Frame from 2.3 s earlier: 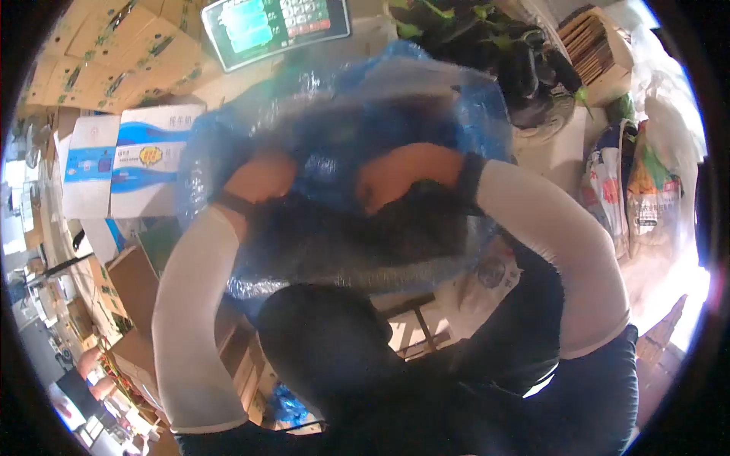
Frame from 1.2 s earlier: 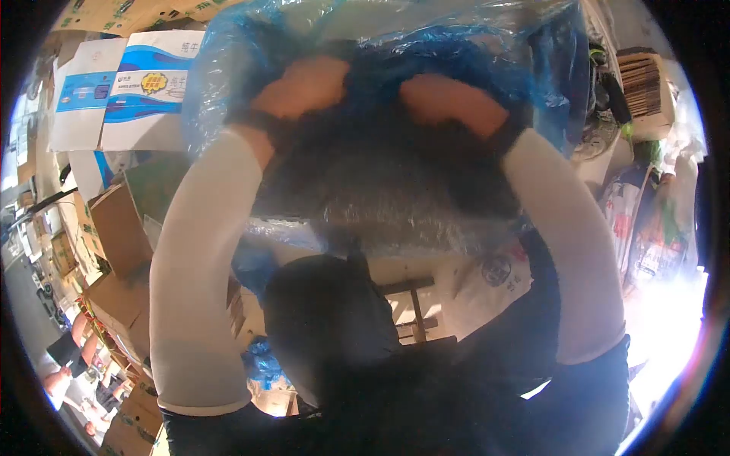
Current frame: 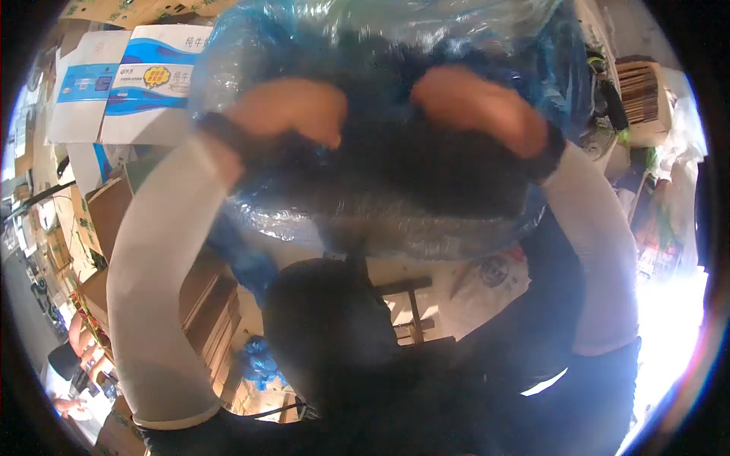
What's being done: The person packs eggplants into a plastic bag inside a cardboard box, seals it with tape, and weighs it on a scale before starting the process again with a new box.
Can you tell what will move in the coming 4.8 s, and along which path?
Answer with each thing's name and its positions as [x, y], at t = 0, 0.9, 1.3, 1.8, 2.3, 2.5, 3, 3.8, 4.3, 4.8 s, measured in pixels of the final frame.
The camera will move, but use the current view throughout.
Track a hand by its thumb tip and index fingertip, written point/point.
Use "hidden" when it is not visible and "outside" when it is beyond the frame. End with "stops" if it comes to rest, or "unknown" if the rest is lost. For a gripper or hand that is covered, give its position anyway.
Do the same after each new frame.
blue plastic bag: [382, 120] [377, 119] [388, 118] [394, 113] [487, 140] stops
pair of dark purple eggplants: hidden hidden hidden hidden [553, 332] [553, 332] [545, 326] [559, 367] [550, 350] [595, 374]
left hand: [329, 136]/[330, 121] [321, 103]/[334, 82] [344, 104]/[342, 97] [329, 130]/[335, 122] [363, 212]/[360, 188] [358, 237]/[355, 205] [304, 252]/[295, 217] [541, 209]/[544, 162] [516, 200]/[504, 162] [588, 318]/[595, 291]
right hand: [432, 107]/[426, 101] [419, 107]/[408, 80] [412, 104]/[410, 97] [444, 141]/[437, 131] [578, 317]/[584, 314] [505, 339]/[505, 341] [519, 313]/[520, 314] [532, 352]/[535, 346] [511, 327]/[506, 324] [556, 362]/[560, 344]

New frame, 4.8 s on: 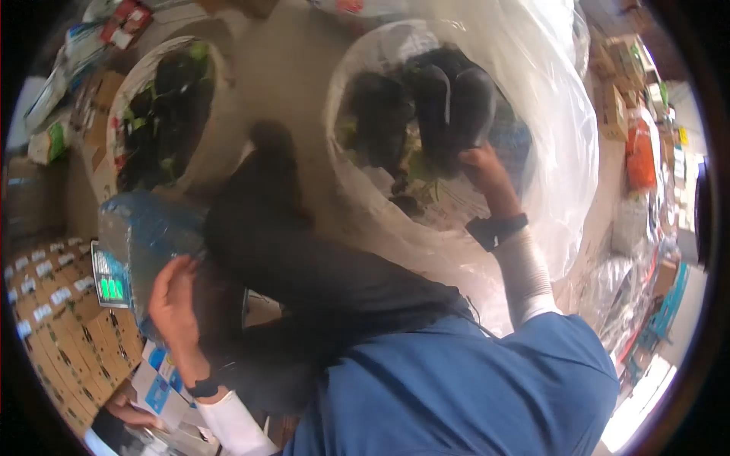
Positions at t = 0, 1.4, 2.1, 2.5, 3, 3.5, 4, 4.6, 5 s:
pair of dark purple eggplants: [453, 112] [133, 372] [135, 339] [155, 311] hidden hidden hidden hidden hidden
left hand: [184, 276]/[178, 255] [152, 408]/[128, 372] [152, 349]/[148, 330] [198, 338]/[190, 333] [210, 336]/[199, 326] [210, 339]/[200, 326] [157, 318]/[146, 302] [172, 304]/[172, 298] [175, 301]/[174, 295]
right hand: [461, 156]/[449, 134] [144, 405]/[108, 357] [149, 333]/[107, 327] [176, 303]/[154, 309] [177, 287]/[167, 286] [152, 311]/[144, 287] [471, 113]/[477, 95] [455, 155]/[461, 154] [440, 131]/[457, 126]

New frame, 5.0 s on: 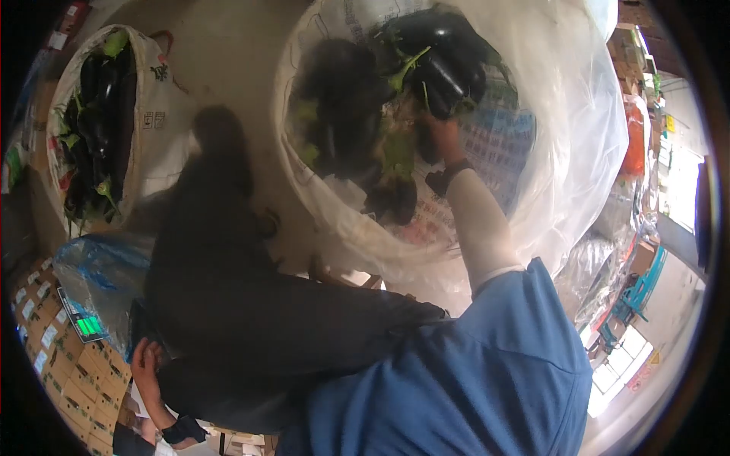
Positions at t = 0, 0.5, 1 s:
long-stemmed dark purple eggplant: [438, 84] [461, 120] [403, 145]
left hand: [147, 348]/[145, 337] [143, 341]/[135, 327] [266, 297]/[274, 243]
right hand: [423, 112]/[443, 104] [474, 128]/[492, 114] [488, 172]/[454, 98]

